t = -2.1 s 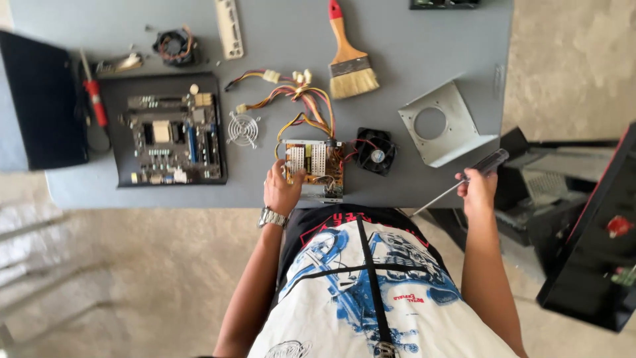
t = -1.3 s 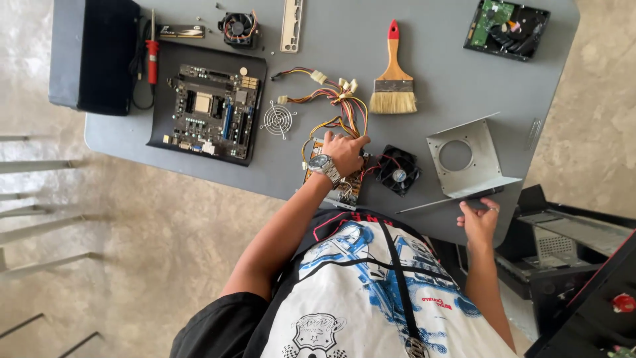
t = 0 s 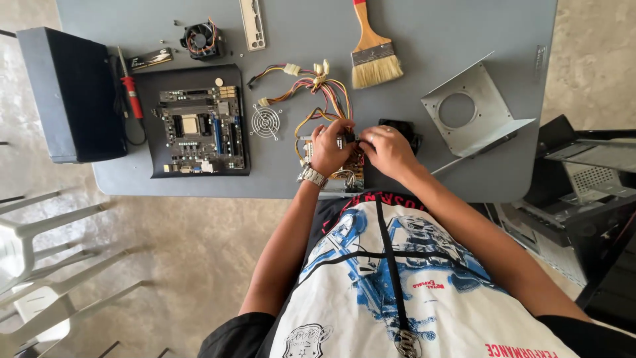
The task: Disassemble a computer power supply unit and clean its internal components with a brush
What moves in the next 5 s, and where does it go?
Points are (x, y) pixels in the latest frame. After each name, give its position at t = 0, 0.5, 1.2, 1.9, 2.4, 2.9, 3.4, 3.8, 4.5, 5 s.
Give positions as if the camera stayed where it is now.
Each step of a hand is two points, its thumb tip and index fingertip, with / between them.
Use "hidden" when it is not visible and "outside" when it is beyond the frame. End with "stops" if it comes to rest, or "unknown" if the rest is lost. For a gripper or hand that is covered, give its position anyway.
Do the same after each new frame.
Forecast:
power supply circuit board: (338, 164) (337, 164) (336, 165) (336, 165) (333, 164) (326, 163) stops
power supply metal base tray: (336, 173) (337, 172) (335, 171) (336, 170) (334, 168) (326, 170) (325, 170) (325, 164) stops
small black plastic ring: (350, 136) hidden hidden hidden hidden hidden hidden (344, 158) (334, 166) (321, 188)
left hand: (356, 146)/(352, 126) (354, 152)/(346, 151) (329, 169)/(327, 167) (327, 177)/(319, 163) (326, 178)/(316, 165) (359, 152)/(358, 151) (345, 152)/(345, 150) (326, 171)/(327, 159) (323, 175)/(319, 162) (317, 197)/(312, 183)
right hand: (361, 143)/(360, 137) (359, 144)/(361, 143) (361, 163)/(365, 146) (380, 196)/(377, 180) (373, 183)/(368, 174) (374, 164)/(371, 152) (381, 160)/(375, 153) (345, 172)/(341, 149) (343, 175)/(342, 154) (327, 199)/(324, 178)

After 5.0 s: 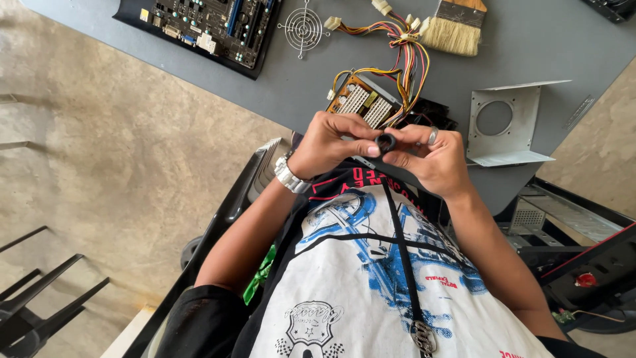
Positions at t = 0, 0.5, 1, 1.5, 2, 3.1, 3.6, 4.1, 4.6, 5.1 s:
power supply circuit board: (364, 106) (364, 106) (364, 106) (364, 106) (366, 114) (377, 113) (379, 107) (384, 88) (378, 91) (376, 90)
power supply metal base tray: (362, 109) (362, 109) (362, 109) (362, 109) (361, 125) (367, 118) (370, 113) (375, 96) (360, 121) (360, 121)
black power supply fan: (434, 115) (434, 115) (434, 115) (434, 115) (434, 115) (437, 129) (427, 148) (414, 155) (396, 146) (396, 146)
small black plastic ring: (386, 143) (304, 126) outside hidden hidden hidden hidden hidden hidden hidden
left hand: (379, 152)/(379, 133) (301, 137)/(298, 120) (275, 55)/(285, 58) (281, 75)/(288, 77) (349, 111)/(343, 104) (381, 159)/(372, 125) (374, 158)/(369, 134) (383, 139)/(372, 121) (371, 89)/(355, 57) (377, 72)/(367, 40)
right hand: (382, 158)/(389, 133) (304, 137)/(309, 116) outside (405, 61)/(403, 57) (373, 165)/(389, 160) (419, 138)/(443, 90) (420, 137)/(434, 124) (416, 145)/(419, 143) (417, 88)/(442, 68) (410, 69)/(437, 38)

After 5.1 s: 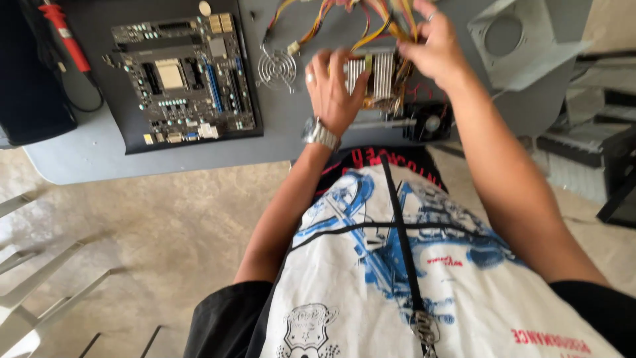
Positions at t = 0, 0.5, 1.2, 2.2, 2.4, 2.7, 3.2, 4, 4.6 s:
power supply circuit board: (375, 82) (376, 77) (376, 82) (367, 99) (366, 100) (368, 103) (364, 104) (378, 99) (387, 94)
power supply metal base tray: (373, 117) (373, 117) (373, 117) (352, 107) (351, 108) (349, 105) (316, 85) stops
bundle of multicolored wires: (396, 18) (420, 16) (451, 27) (435, 40) (449, 38) (458, 39) (451, 42) (441, 38) (441, 38)
left hand: (368, 66)/(343, 44) (358, 63)/(345, 45) (344, 48)/(343, 45) (353, 76)/(332, 77) (362, 84)/(333, 73) (364, 89)/(336, 79) (366, 119)/(342, 90) (395, 97)/(374, 81) (376, 74)/(371, 81)
right hand: (398, 43)/outside (412, 33)/(421, 7) (439, 48)/(445, 72) (411, 61)/(419, 77) (426, 59)/(430, 76) (437, 55)/(436, 82) (438, 58)/(421, 75) (418, 103)/(432, 84) (373, 112)/(397, 81)

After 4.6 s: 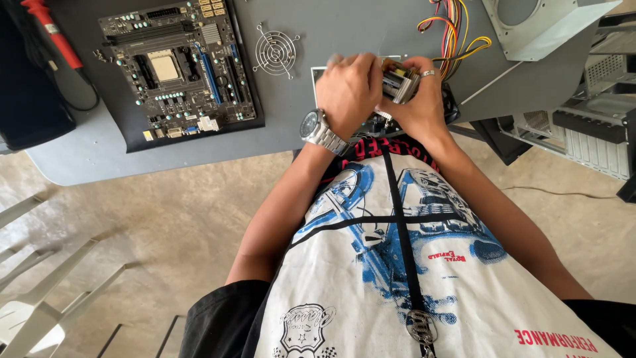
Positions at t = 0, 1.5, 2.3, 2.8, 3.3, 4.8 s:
power supply circuit board: (393, 83) (407, 83) (392, 92) (388, 93) (385, 92) (388, 97)
wooden paintbrush with red tip: hidden hidden outside hidden hidden (384, 32)
left hand: (380, 61)/(376, 69) (378, 91)/(375, 122) (393, 107)/(371, 92) (387, 114)/(371, 94) (389, 113)/(374, 93) (383, 118)/(375, 104)
right hand: (378, 102)/(403, 68) (410, 111)/(440, 77) (432, 111)/(444, 75) outside outside outside/(394, 5)

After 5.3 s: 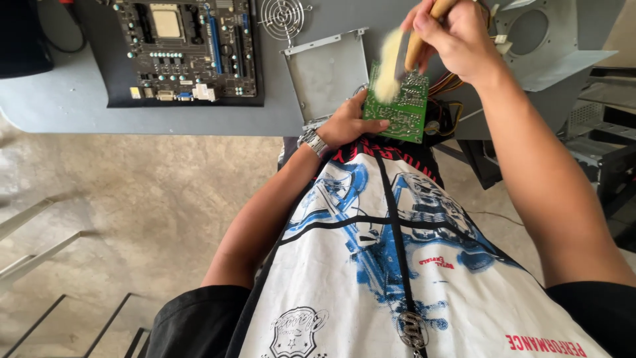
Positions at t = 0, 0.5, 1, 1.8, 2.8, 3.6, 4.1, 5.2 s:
wooden paintbrush with red tip: (415, 42) (432, 59) (452, 50) (449, 85) (428, 67) (432, 81) (444, 84) (426, 53)
left hand: (388, 122)/(380, 104) (389, 121)/(377, 95) (390, 122)/(386, 101) (389, 118)/(384, 103) (370, 99)/(369, 90) (372, 98)/(367, 91) (372, 99)/(367, 90) (373, 102)/(376, 108)
right hand: (413, 18)/(419, 27) (430, 34)/(435, 37) (454, 30)/(453, 37) (454, 69)/(452, 75) (442, 49)/(434, 53) (440, 48)/(434, 59) (447, 54)/(442, 61) (438, 44)/(439, 39)

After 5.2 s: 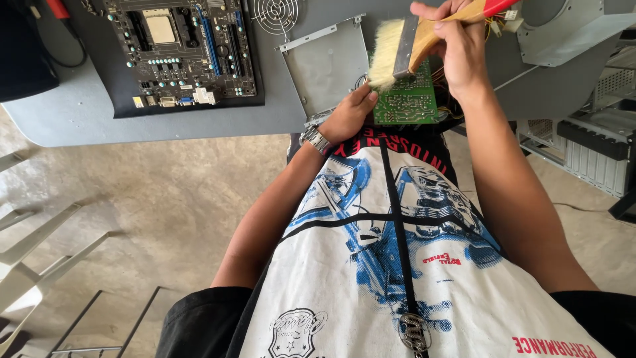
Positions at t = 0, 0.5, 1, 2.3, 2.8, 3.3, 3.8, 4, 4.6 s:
power supply circuit board: (403, 92) (404, 90) (403, 89) (403, 88) (402, 89) (402, 90) (402, 87) (398, 88) (402, 76)
wooden paintbrush with red tip: (427, 38) (416, 33) (410, 21) (444, 24) (465, 60) (485, 70) (460, 92) (461, 61) (444, 84)
left hand: (376, 93)/(379, 98) (378, 95)/(379, 84) (376, 95)/(373, 82) (377, 94)/(369, 80) (377, 94)/(371, 80) (377, 95)/(369, 81) (378, 96)/(372, 81) (378, 95)/(370, 80) (361, 73)/(375, 78)
right hand: (439, 27)/(440, 22) (424, 1)/(408, 8) outside/(433, 0) outside/(441, 4) (468, 18)/(457, 46) (501, 55)/(494, 52) (469, 64)/(455, 77) (486, 43)/(470, 46) (454, 52)/(436, 65)

